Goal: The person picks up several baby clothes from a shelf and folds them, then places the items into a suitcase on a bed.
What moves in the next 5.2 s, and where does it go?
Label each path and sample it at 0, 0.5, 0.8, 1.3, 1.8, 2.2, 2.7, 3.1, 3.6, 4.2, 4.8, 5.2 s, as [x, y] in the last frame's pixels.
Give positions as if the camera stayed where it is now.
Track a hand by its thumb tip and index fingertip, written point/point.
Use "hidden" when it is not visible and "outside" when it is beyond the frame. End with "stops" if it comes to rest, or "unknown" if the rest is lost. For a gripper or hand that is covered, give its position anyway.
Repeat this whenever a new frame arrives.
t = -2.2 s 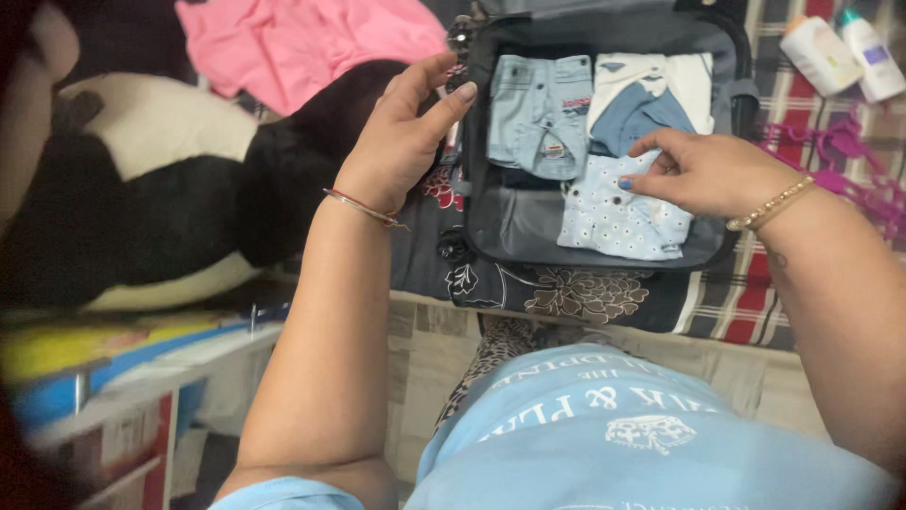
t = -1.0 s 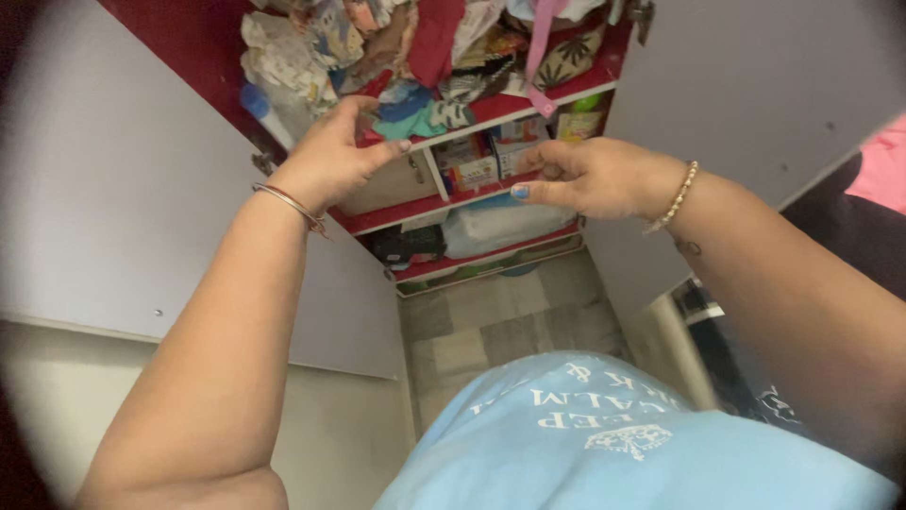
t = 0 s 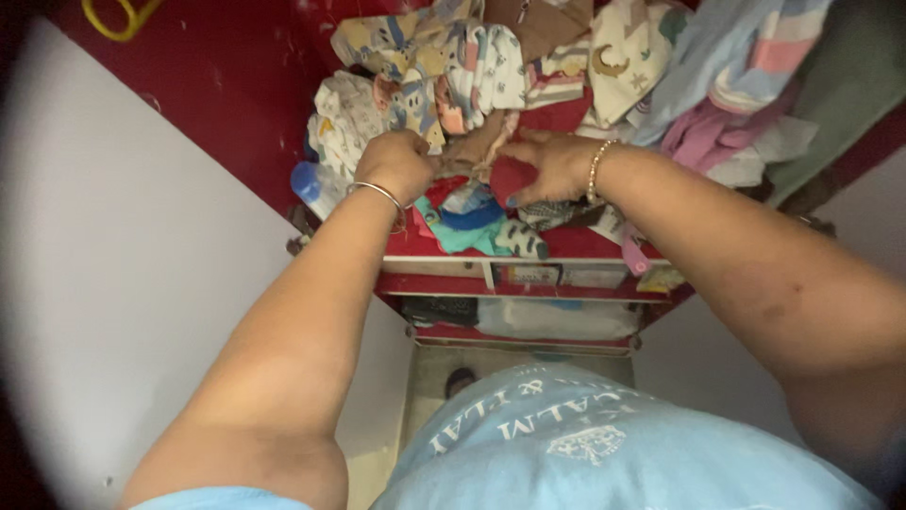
blue and yellow printed baby top: [389, 40] [389, 40] [389, 40] [444, 36] [419, 22] [421, 119] [350, 141] [347, 138] [392, 128] [369, 165] [376, 186] [393, 176]
blue and yellow printed baby shorts: [415, 102] [415, 102] [423, 95] [371, 100] [357, 147] [353, 167] [324, 191] [332, 195] [351, 187] [346, 205] [348, 221] [364, 219]
orange patterned baby top: [450, 111] [450, 111] [450, 111] [450, 111] [450, 111] [432, 95] [411, 77] [422, 92] [446, 60] [395, 113] [390, 134] [414, 136]
left hand: [441, 163]/[424, 155] [443, 135]/[435, 132] [431, 138]/[429, 134] outside outside outside [278, 26]/[266, 5] [271, 39]/[252, 23] [337, 13]/outside [333, 52]/[322, 43] [339, 87]/[333, 79] [367, 84]/[362, 72]
right hand: [515, 207]/[501, 147] [495, 183]/[494, 139] [490, 161]/[486, 133] [462, 79]/[461, 41] outside outside [413, 88]/[437, 70] [420, 79]/[428, 61] outside/[430, 9] [428, 109]/[439, 103] [410, 107]/[417, 98] [435, 91]/[429, 89]

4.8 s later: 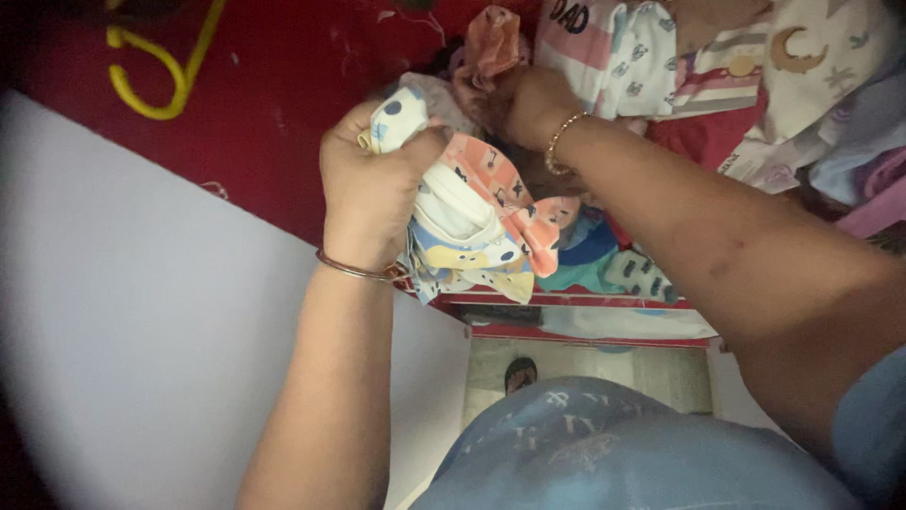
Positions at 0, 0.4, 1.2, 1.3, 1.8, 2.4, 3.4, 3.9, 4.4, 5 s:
blue and yellow printed baby top: [456, 220] [477, 204] [471, 198] [480, 202] [508, 219] [370, 203] [446, 181] [460, 182] [476, 178] [484, 181]
blue and yellow printed baby shorts: [439, 280] [462, 275] [454, 271] [461, 271] [504, 298] [448, 296] [497, 265] [508, 262] [529, 257] [532, 262]
orange patterned baby top: [507, 191] [544, 189] [518, 182] [537, 192] [664, 335] [640, 307] [694, 282] [746, 286] [765, 280] [748, 289]
orange patterned baby shorts: [488, 50] [511, 59] [483, 82] [517, 101] [699, 138] [472, 110] [575, 60] [622, 43] [657, 39] [661, 74]
brown and white zip garment: [715, 20] [715, 20] [715, 20] [715, 20] [715, 20] [715, 20] [715, 20] [715, 20] [704, 8] [628, 88]
striped DAD print garment: [609, 57] [609, 57] [609, 57] [609, 57] [609, 57] [609, 57] [609, 57] [688, 48] [677, 62] [664, 77]
left hand: [438, 131]/[430, 120] [473, 123]/[466, 106] [446, 122]/[433, 105] [462, 120]/[445, 100] [560, 109]/[529, 65] [336, 47]/[337, 17] [440, 34]/[418, 37] [463, 23]/[434, 36] [488, 25]/[457, 35] [505, 38]/[480, 44]
right hand: [488, 112]/[494, 98] [531, 98]/[519, 94] [488, 96]/[485, 78] [511, 55]/[534, 64] [638, 50]/[599, 27] [607, 121]/[607, 111] [652, 125]/[678, 27] [644, 134]/[668, 38] [621, 151]/[627, 75] [578, 194]/[569, 152]

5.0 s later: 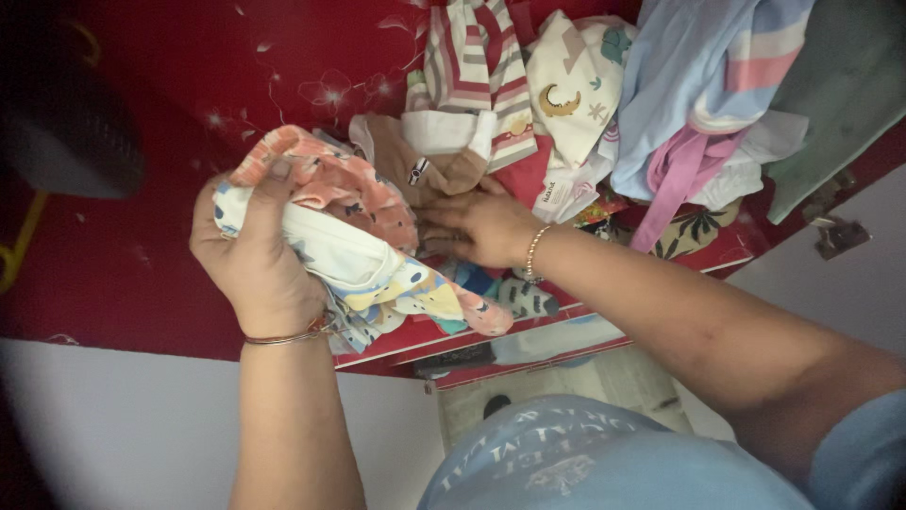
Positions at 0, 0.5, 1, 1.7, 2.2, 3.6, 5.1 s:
blue and yellow printed baby top: [347, 258] [335, 266] [338, 273] [403, 294] [339, 274] outside hidden
blue and yellow printed baby shorts: [365, 326] [347, 333] [343, 334] [384, 340] [360, 339] outside hidden
orange patterned baby top: [481, 312] [474, 316] [468, 317] [499, 362] [486, 324] outside hidden
orange patterned baby shorts: [340, 184] [324, 191] [311, 189] [371, 232] [293, 216] outside hidden
red, grey and white striped shirt: [481, 71] [470, 78] [460, 73] [380, 189] [331, 190] hidden hidden
red baby pants: [524, 177] [524, 177] [524, 177] [524, 177] [504, 199] outside hidden
striped DAD print garment: [395, 166] [364, 189] [364, 189] hidden hidden hidden hidden
left hand: [280, 162]/[261, 170] [265, 176]/[246, 184] [254, 183]/[233, 201] [331, 173]/[327, 200] [208, 176]/[228, 221] outside unknown
right hand: [442, 244]/[425, 212] [499, 134]/[518, 123] outside [385, 190]/[373, 177] [516, 170]/[530, 137] outside unknown

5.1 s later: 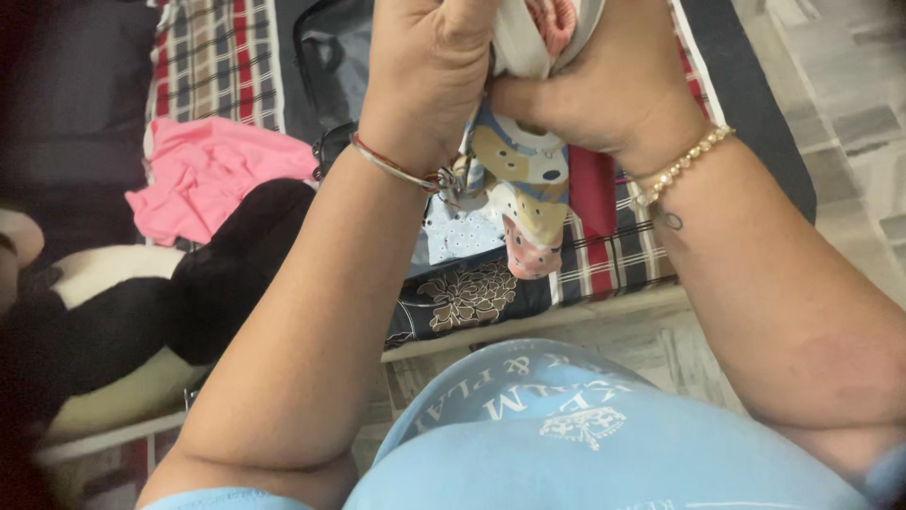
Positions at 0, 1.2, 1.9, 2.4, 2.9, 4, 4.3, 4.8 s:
blue and yellow printed baby top: [521, 163] hidden hidden hidden [506, 114] hidden hidden hidden
orange patterned baby top: [531, 252] [597, 179] stops
red, grey and white striped shirt: [524, 40] [590, 107] stops
red baby pants: [592, 184] [595, 52] [515, 38] [474, 20] [420, 5] outside [399, 41] [400, 69]
left hand: outside/[526, 18] [576, 86]/[586, 10] [516, 32]/[500, 11] [423, 53]/[399, 56] outside/[434, 45] outside [374, 113]/[379, 99] [368, 143]/[378, 143]
right hand: [495, 97]/[506, 36] [572, 54]/[559, 55] [519, 49]/outside outside [424, 28]/[417, 6] [531, 71]/[454, 94] [537, 75]/[516, 71] [540, 90]/[520, 93]

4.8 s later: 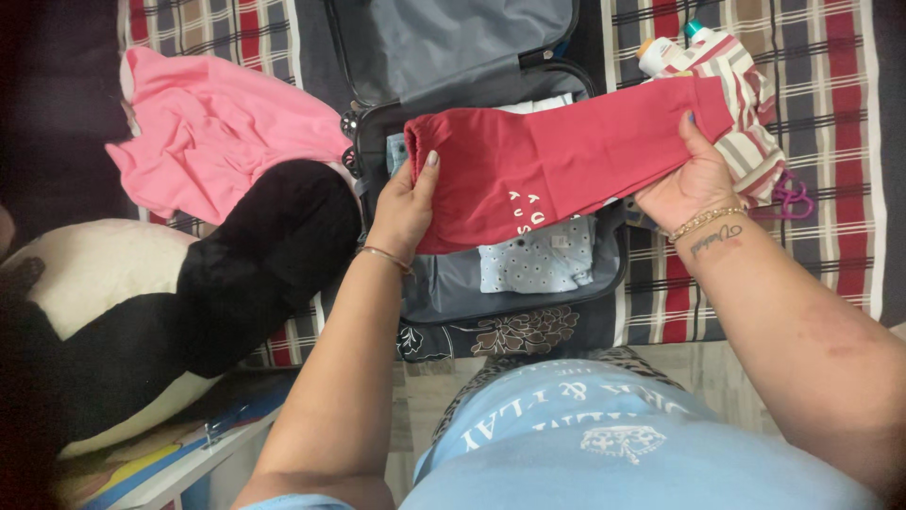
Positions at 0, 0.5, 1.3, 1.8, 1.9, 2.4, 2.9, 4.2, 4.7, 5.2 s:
red, grey and white striped shirt: [743, 120] [743, 120] [743, 120] [743, 120] [743, 120] [714, 102] [668, 97] [481, 59] [483, 146] [491, 172]
red baby pants: [559, 163] [540, 154] [513, 146] [590, 166] [602, 168] [593, 190] stops
left hand: [434, 160]/[442, 150] [440, 155]/[445, 166] [498, 123]/[527, 134] [531, 182]/[531, 174] [532, 192]/[534, 183] [540, 158]/[542, 161] [642, 121]/[656, 15] [388, 130]/[381, 147] [437, 255]/[428, 248] [430, 273]/[435, 269]
right hand: [689, 109]/[652, 100] [650, 107]/[626, 101] [574, 148]/[549, 161] [638, 152]/[649, 138] [649, 151]/[662, 135] [724, 149]/[737, 142] [658, 92]/[661, 69] [689, 29]/[648, 1] [597, 195]/[612, 142] [613, 241]/[623, 221]

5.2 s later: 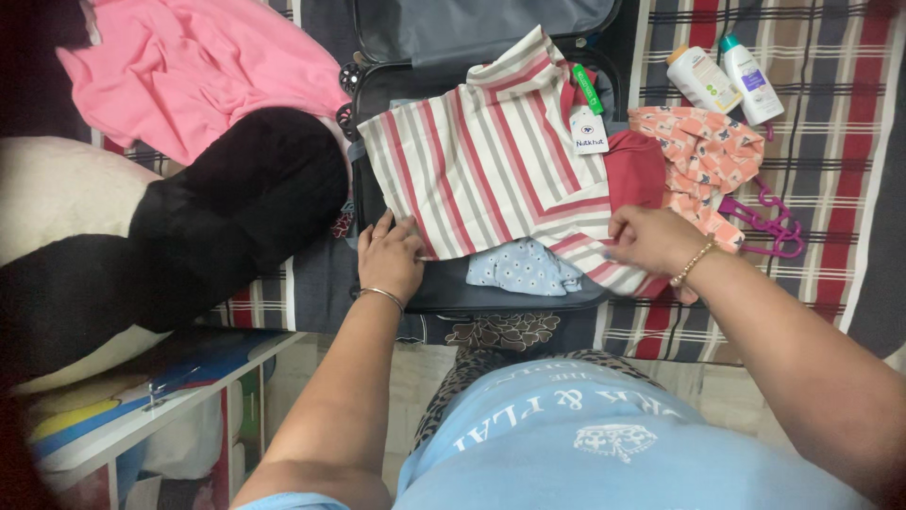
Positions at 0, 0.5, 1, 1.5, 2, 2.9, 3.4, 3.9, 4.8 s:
red, grey and white striped shirt: [495, 163] [478, 147] [477, 143] [483, 153] [489, 144] [500, 149] [487, 148] [490, 150] [496, 155]
left hand: [414, 259]/[421, 256] [418, 236]/[408, 234] [405, 222]/[402, 226] [410, 230]/[401, 229] [448, 191]/[430, 176] [457, 139]/[455, 133] [434, 221]/[444, 215] [418, 179]/[425, 159] [394, 152]/[394, 151]
right hand: [608, 254]/[621, 236] [609, 130]/[606, 116] [576, 159]/[589, 134] [585, 184]/[585, 174] [587, 194]/[585, 175] [591, 187]/[599, 168] [596, 190]/[587, 177] [580, 151]/[579, 118] [534, 89]/[560, 74]

